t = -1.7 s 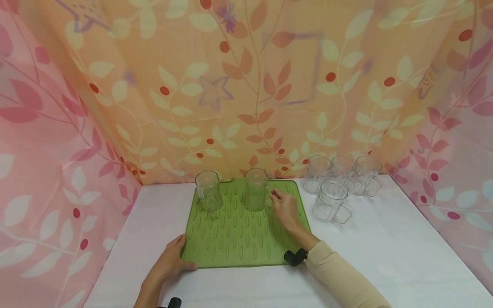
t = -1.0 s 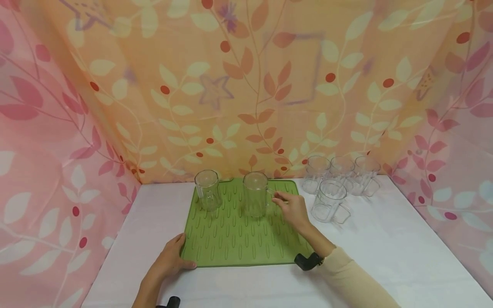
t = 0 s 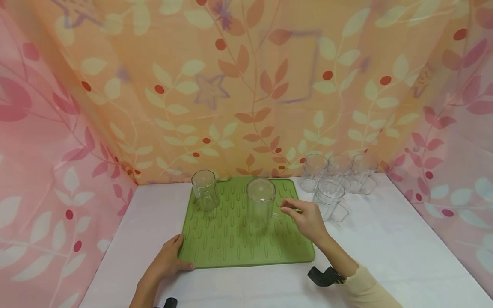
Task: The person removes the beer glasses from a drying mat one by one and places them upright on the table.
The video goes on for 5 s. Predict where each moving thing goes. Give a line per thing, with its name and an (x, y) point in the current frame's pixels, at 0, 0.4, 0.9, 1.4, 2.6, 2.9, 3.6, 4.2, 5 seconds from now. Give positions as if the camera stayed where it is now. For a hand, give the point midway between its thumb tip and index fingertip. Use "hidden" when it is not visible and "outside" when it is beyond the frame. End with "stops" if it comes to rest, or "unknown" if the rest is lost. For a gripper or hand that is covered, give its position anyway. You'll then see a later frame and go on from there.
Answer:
clear glass beer mug: (261, 204) (262, 204) (261, 204) (261, 204) (256, 201) (252, 203) (250, 207) (248, 212) (247, 214)
right hand: (281, 208) (281, 209) (281, 209) (281, 209) (278, 209) (275, 211) (273, 215) (270, 220) (267, 223)

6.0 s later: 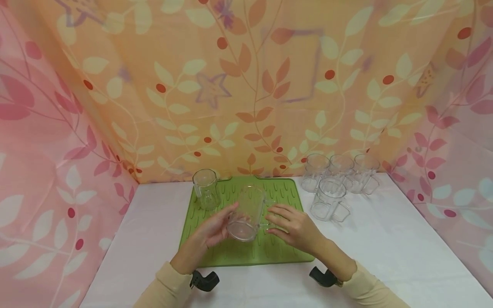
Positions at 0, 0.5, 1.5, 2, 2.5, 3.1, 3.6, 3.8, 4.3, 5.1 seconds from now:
left hand: (240, 208) (242, 211) (242, 213) (243, 215) (244, 215) stops
right hand: (265, 227) (266, 224) (273, 209) (277, 202) (276, 201) (273, 206) (272, 210) (272, 210) (273, 209) (276, 207)

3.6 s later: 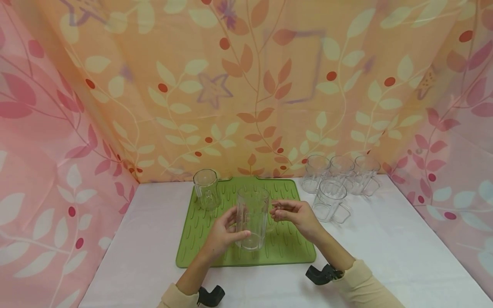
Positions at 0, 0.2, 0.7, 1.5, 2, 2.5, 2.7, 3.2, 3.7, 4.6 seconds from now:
clear glass beer mug: (253, 220) (253, 220) (253, 219) (256, 217) (262, 210) (272, 201) (278, 195) (297, 181) (318, 171) (352, 168)
left hand: (246, 219) (246, 219) (246, 219) (247, 218) (248, 220) (244, 221) (240, 221) (225, 221) (208, 222) (190, 233)
right hand: (272, 210) (273, 211) (273, 209) (276, 207) (284, 202) (296, 195) (302, 192) (322, 182) (344, 176) (384, 174)

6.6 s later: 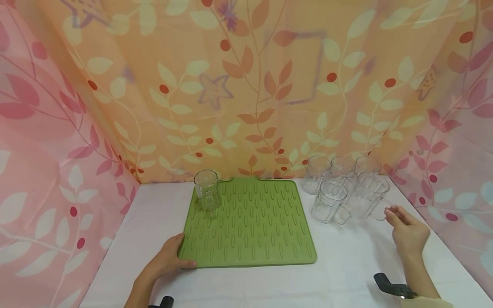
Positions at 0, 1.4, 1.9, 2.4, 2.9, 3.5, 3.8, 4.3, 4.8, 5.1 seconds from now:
clear glass beer mug: (366, 198) (356, 203) stops
right hand: (391, 206) (375, 216) (389, 214) (383, 200) (334, 191) (265, 190) (239, 191) (214, 201) (205, 207) (207, 207)

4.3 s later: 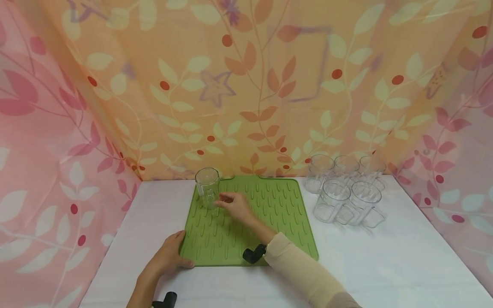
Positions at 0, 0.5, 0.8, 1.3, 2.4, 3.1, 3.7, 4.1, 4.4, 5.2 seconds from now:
clear glass beer mug: (209, 188) (209, 188) (209, 189) (211, 188) (216, 186) (221, 184) (227, 184) (231, 183) (234, 181) (247, 182)
right hand: (214, 199) (205, 206) (207, 205) (214, 202) (229, 189) (234, 187) (243, 185) (248, 184) (252, 184) (265, 185)

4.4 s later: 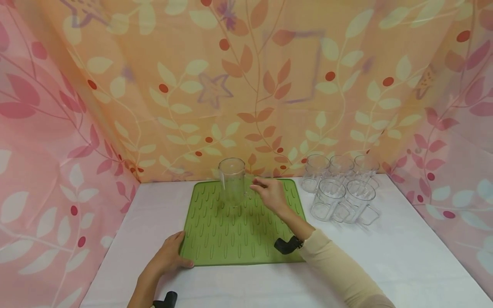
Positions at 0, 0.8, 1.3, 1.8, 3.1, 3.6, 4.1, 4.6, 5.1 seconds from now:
clear glass beer mug: (233, 181) (244, 181) (254, 189) (257, 191) (256, 190) (256, 188) (255, 188) (254, 190) (254, 193)
right hand: (250, 183) (263, 184) (273, 191) (276, 194) (276, 195) (276, 195) (276, 197) stops

